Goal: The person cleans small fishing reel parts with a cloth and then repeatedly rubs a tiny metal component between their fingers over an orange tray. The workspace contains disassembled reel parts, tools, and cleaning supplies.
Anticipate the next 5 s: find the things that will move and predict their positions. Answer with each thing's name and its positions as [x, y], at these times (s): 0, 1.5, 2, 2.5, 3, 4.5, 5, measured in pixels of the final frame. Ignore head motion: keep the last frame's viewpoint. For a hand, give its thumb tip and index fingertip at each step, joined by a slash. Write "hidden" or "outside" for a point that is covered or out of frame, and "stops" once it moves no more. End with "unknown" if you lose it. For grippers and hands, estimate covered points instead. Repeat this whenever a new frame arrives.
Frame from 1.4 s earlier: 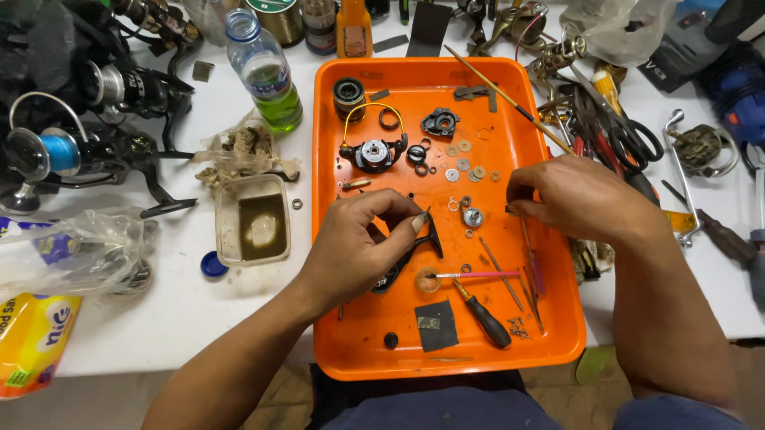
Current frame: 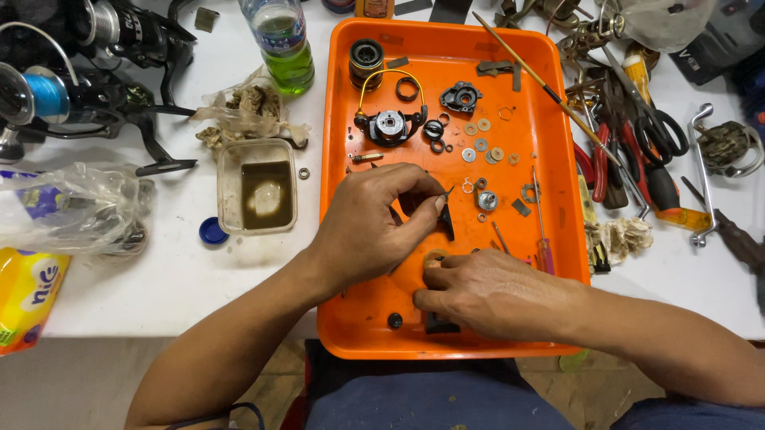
tiny metal reel component: [448, 193] [458, 209] [458, 217] [461, 213] [458, 219] [461, 209] [463, 210]
small worn sandpaper scrap: hidden [472, 203] [464, 215] [469, 202] [462, 213] [485, 206] [487, 262]
left hand: [435, 200]/[436, 206] [445, 215]/[450, 218] [449, 221]/[456, 224] [446, 219]/[454, 222] [450, 222]/[459, 226] [447, 216]/[456, 216] [455, 217]/[454, 218]
right hand: [445, 305]/[435, 303] [481, 213]/[474, 192] [470, 214]/[468, 199] [474, 205]/[473, 193] [465, 214]/[461, 200] [493, 212]/[495, 191] [494, 268]/[500, 267]

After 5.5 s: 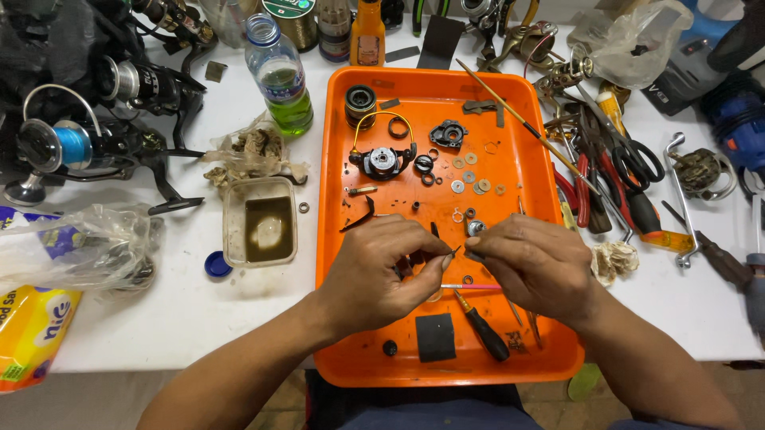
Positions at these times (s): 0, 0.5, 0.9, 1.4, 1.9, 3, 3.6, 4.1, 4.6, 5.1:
small worn sandpaper scrap: [466, 267] [459, 249] [458, 248] [458, 247] [458, 247] [456, 250] [461, 240] [458, 246] stops
right hand: [475, 246]/[465, 244] [465, 249]/[456, 228] [462, 249]/[459, 235] [461, 247]/[459, 237] [462, 247]/[459, 237] [461, 253]/[460, 240] [467, 241]/[463, 230] [462, 248]/[460, 237] [460, 250]/[459, 242] [466, 249]/[464, 238]

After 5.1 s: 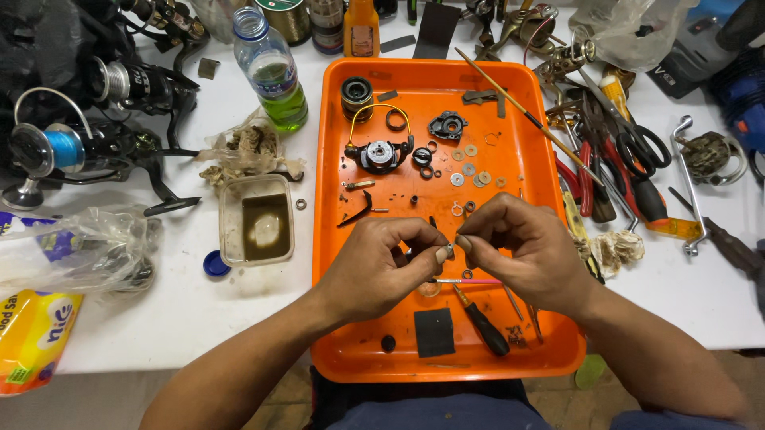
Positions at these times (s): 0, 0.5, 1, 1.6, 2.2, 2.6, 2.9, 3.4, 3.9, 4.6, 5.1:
right hand: [465, 242]/[463, 231] [461, 249]/[457, 238] [467, 245]/[463, 235] [468, 244]/[462, 234] [465, 241]/[462, 227] [467, 229]/[463, 212] [469, 247]/[459, 236] [461, 266]/[451, 263] [464, 252]/[458, 236] [457, 244]/[451, 231] [462, 245]/[459, 235]

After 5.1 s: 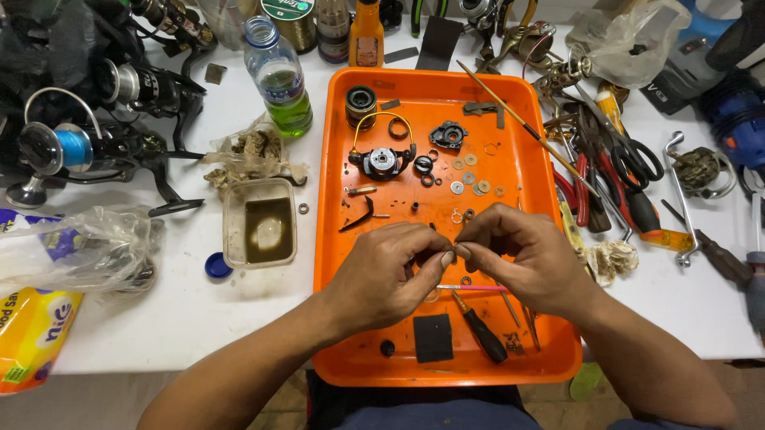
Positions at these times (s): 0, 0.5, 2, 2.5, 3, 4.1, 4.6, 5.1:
tiny metal reel component: [453, 251] [454, 251] [456, 264] stops
left hand: [447, 253]/[452, 254] [447, 253]/[451, 256] [448, 259]/[451, 269] [450, 265]/[451, 273] stops
right hand: [463, 251]/[460, 241] [461, 245]/[456, 245] [461, 267]/[461, 274] [461, 272]/[463, 279] [461, 270]/[464, 280] [461, 268]/[460, 280] stops

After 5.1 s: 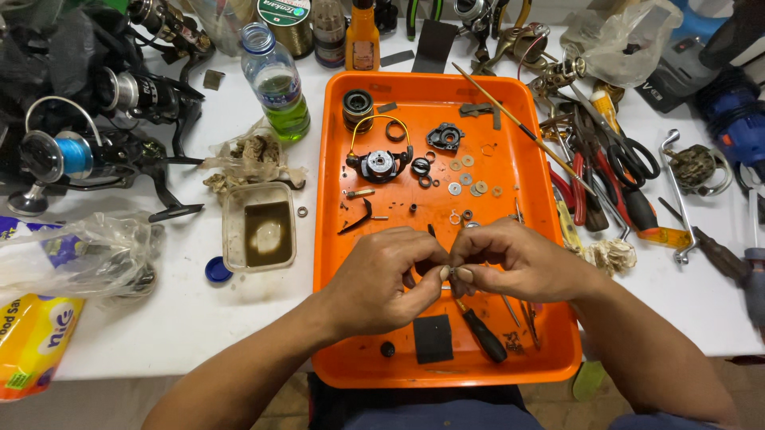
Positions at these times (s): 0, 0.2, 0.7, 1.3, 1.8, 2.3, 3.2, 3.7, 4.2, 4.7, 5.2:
tiny metal reel component: [451, 269] [450, 261] [446, 257] [447, 249] [447, 253] [448, 254] [445, 258] [448, 248] [447, 255] [444, 261] [448, 271]
left hand: [441, 268]/[445, 275] [439, 258]/[440, 266] [442, 258]/[442, 264] [433, 249]/[439, 254] [437, 256]/[441, 259] [440, 254]/[446, 259] [439, 257]/[445, 261] [431, 249]/[439, 253] [439, 255]/[440, 261] [438, 261]/[441, 263] [441, 267]/[444, 272]
right hand: [457, 270]/[455, 279] [472, 254]/[462, 258] [452, 255]/[449, 266] [473, 238]/[464, 241] [466, 250]/[454, 250] [456, 256]/[451, 254] [451, 260]/[448, 272] [465, 247]/[447, 237] [452, 256]/[450, 265] [452, 265]/[450, 272] [457, 269]/[454, 281]

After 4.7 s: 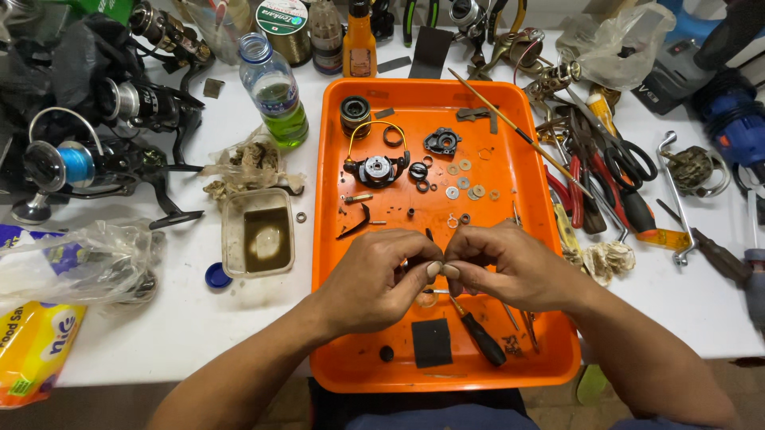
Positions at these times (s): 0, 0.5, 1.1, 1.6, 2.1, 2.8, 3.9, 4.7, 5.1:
tiny metal reel component: [441, 265] [445, 274] [442, 272] [443, 268] [444, 253] [442, 261] [437, 248] [439, 255] [441, 259]
left hand: [435, 265]/[438, 267] [438, 271]/[441, 276] [439, 270]/[441, 273] [436, 265]/[438, 268] [432, 255]/[440, 258] [432, 259]/[438, 266] [424, 246]/[427, 251] [432, 254]/[435, 262] [435, 261]/[436, 266]
right hand: [449, 269]/[447, 276] [453, 273]/[451, 285] [448, 270]/[448, 283] [451, 270]/[447, 278] [453, 254]/[444, 247] [446, 262]/[448, 278] [473, 235]/[447, 240] [450, 255]/[440, 249] [451, 258]/[446, 260]

